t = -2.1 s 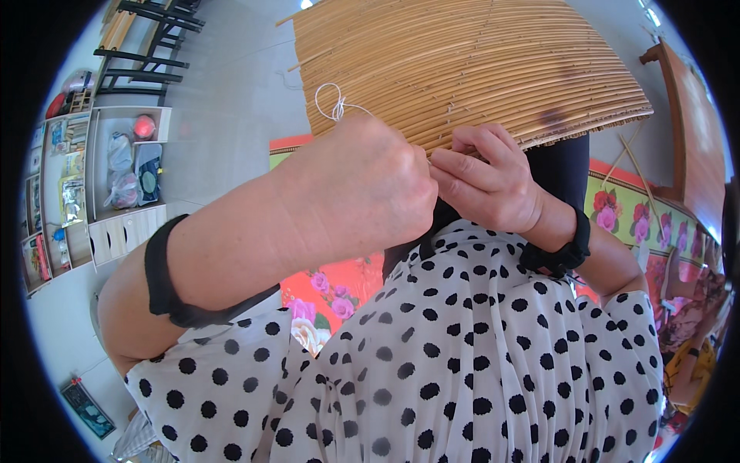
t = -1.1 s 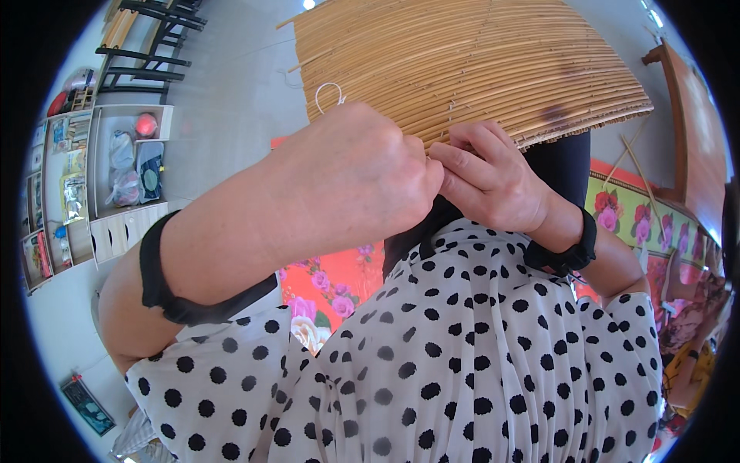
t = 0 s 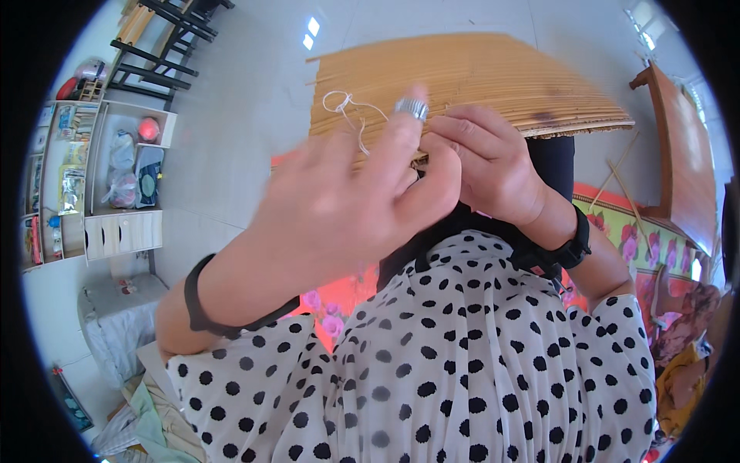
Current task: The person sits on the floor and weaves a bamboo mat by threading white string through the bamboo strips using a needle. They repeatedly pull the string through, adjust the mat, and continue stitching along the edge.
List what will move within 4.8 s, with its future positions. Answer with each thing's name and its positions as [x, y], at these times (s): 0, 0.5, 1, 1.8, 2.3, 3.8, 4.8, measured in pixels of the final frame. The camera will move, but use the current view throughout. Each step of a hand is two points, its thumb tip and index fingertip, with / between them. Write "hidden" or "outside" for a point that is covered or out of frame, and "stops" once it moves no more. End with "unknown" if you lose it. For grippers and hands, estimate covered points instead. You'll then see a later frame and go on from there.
bamboo mat: [462, 88] [426, 53] [451, 7] [444, 71] [443, 92] [397, 75] [377, 116]
white string: [350, 112] [297, 95] [349, 155] [384, 198] [440, 165] [371, 134] [410, 148]
metal needle: hidden [423, 98] hidden hidden hidden hidden [479, 187]
left hand: [392, 172]/[407, 155] [400, 82]/[402, 66] [442, 16]/[444, 24] [262, 239]/[263, 241] [423, 222]/[428, 210] [375, 181]/[379, 186] [465, 204]/[465, 202]
right hand: [436, 163]/[430, 142] [427, 62]/[432, 39] [448, 4]/outside [443, 140]/[445, 109] [450, 181]/[444, 157] [456, 75]/[457, 115] [359, 88]/[375, 92]

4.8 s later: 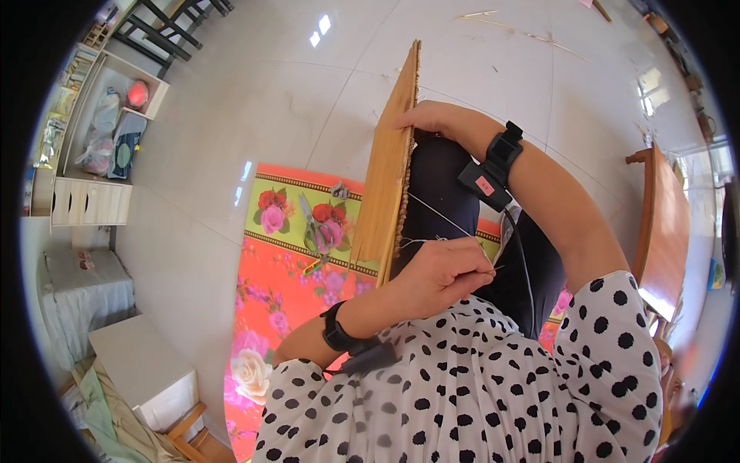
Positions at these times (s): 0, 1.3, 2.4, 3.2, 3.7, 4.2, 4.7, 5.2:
bamboo mat: [393, 156] [512, 173] [517, 174] [510, 180] [516, 185] [518, 186] [522, 182] [527, 176]
white string: [442, 216] [482, 239] [482, 244] [393, 263] [413, 261] [422, 259] [480, 243] [477, 241]
left hand: [483, 281]/[484, 279] [366, 290]/[364, 292] [420, 266]/[434, 245] [372, 284]/[368, 263] [374, 252]/[387, 245] [394, 246]/[413, 243] [430, 247]/[448, 238] [430, 247]/[449, 236]
right hand: [384, 124]/[394, 130] [557, 222]/[544, 206] [480, 247]/[468, 243] [479, 243]/[470, 241] [481, 239]/[462, 238] [479, 238]/[462, 234] [482, 288]/[473, 295] [495, 254]/[486, 235]

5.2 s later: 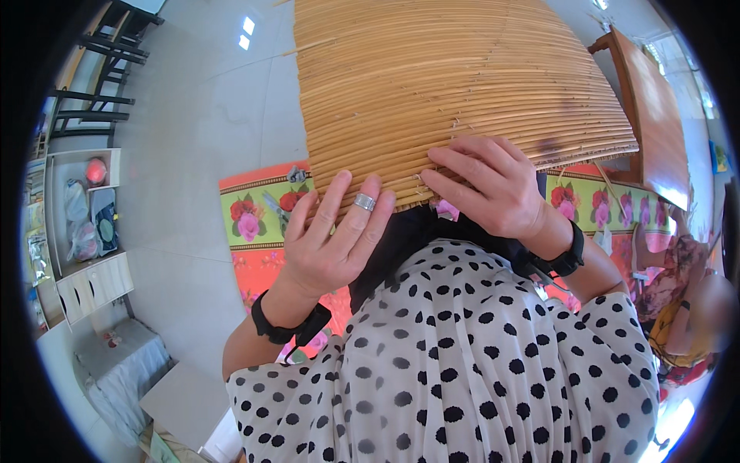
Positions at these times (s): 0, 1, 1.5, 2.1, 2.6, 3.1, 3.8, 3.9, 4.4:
bamboo mat: [457, 87] [454, 85] [450, 42] [437, 46] [433, 100] [437, 101] [445, 102] stops
white string: [421, 185] [394, 186] [383, 81] [434, 79] [419, 188] [427, 193] [426, 198] stops
left hand: [370, 210]/[384, 192] [357, 180]/[377, 157] [329, 66]/[331, 2] [418, 109]/[425, 83] [391, 233]/[406, 221] [395, 237]/[402, 224] [386, 235]/[401, 222] [386, 235]/[401, 222] [383, 235]/[395, 225]
right hand: [451, 194]/[428, 175] [445, 164]/[436, 149] [450, 14]/outside [446, 58]/[455, 43] [442, 196]/[429, 185] [448, 205]/[434, 193] [483, 194]/[479, 178] [484, 193]/[479, 176] [477, 195]/[469, 179]

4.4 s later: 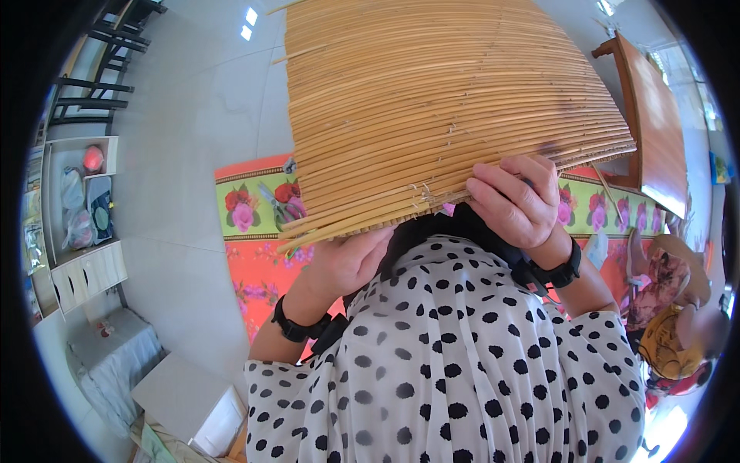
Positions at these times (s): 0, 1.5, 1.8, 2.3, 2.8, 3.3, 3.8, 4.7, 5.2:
bamboo mat: [445, 104] [430, 90] [430, 91] [429, 90] [440, 92] [445, 85] [455, 95] [456, 111] [455, 107]
white string: [421, 196] hidden hidden [415, 186] [423, 190] [425, 195] [375, 213] [408, 201] [406, 199]
left hand: [379, 231]/[391, 222] [381, 237]/[398, 221] [385, 240]/[400, 220] [379, 237]/[396, 221] [378, 237]/[397, 222] [391, 241]/[403, 221] [347, 201]/[357, 198] [341, 194]/[344, 184] [336, 188]/[338, 181]
right hand: [477, 196]/[470, 179] [436, 200]/[417, 179] [438, 200]/[417, 179] [441, 201]/[422, 182] [439, 274]/[442, 250] [461, 162]/[437, 166] [464, 163]/[424, 175] [412, 202]/[398, 202] [414, 261]/[408, 262]

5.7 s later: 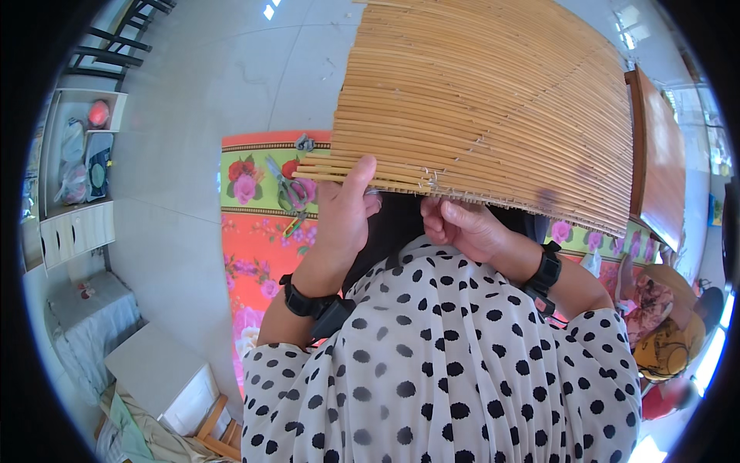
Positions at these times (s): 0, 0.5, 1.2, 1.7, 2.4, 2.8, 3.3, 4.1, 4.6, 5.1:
bamboo mat: [488, 98] [488, 102] [489, 106] [500, 105] [525, 39] [530, 41] [539, 30] outside outside outside
white string: [430, 181] [433, 178] [387, 204] [326, 228] [369, 149] [402, 124] [427, 118] [532, 49] [585, 44] [604, 47]
metal needle: hidden hidden hidden hidden hidden [386, 141] [402, 125] [467, 67] hidden hidden
left hand: [363, 156]/[364, 149] [369, 163]/[368, 159] [354, 226]/[352, 222] [231, 295]/[228, 296] [230, 219]/[250, 224] [343, 149]/[342, 134] [369, 172]/[376, 162] [447, 78]/[453, 55] [534, 33]/[542, 15] [550, 32]/[577, 2]
right hand: [441, 204]/[422, 212] [428, 183]/[426, 178] [431, 178]/[430, 178] [443, 165]/[442, 166] [528, 57]/[510, 61] [542, 48]/[525, 61] [561, 43]/[548, 57] [613, 30]/[616, 62] [625, 15]/[633, 44] [638, 17]/[646, 43]

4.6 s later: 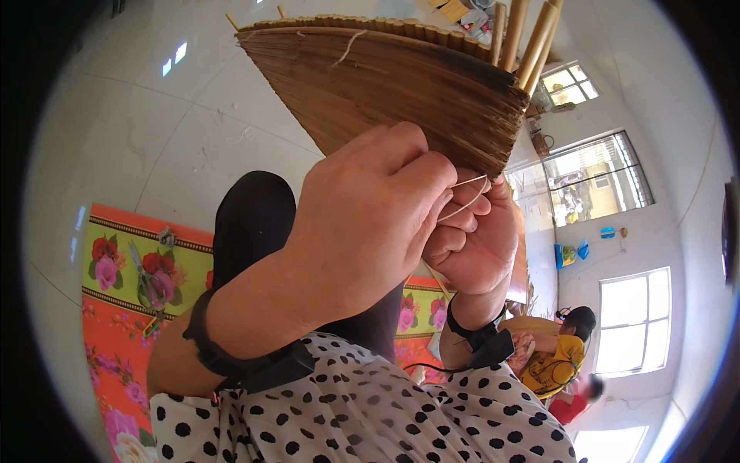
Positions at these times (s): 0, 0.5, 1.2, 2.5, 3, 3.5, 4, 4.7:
bamboo mat: [399, 87] [408, 86] [331, 207] [329, 211] stops
white string: [465, 197] [477, 199] [307, 295] [295, 275] [298, 275] stops
left hand: [432, 187]/[444, 179] [444, 190]/[471, 174] [290, 299]/[293, 286] [277, 304]/[274, 288] [275, 307]/[280, 304] [273, 303]/[280, 300] [279, 305]/[282, 290] [279, 307]/[280, 301]
right hand: [493, 161]/[494, 185] [504, 164]/[504, 186] [328, 256]/[319, 263] [294, 277]/[297, 287] [300, 277]/[304, 290] stops

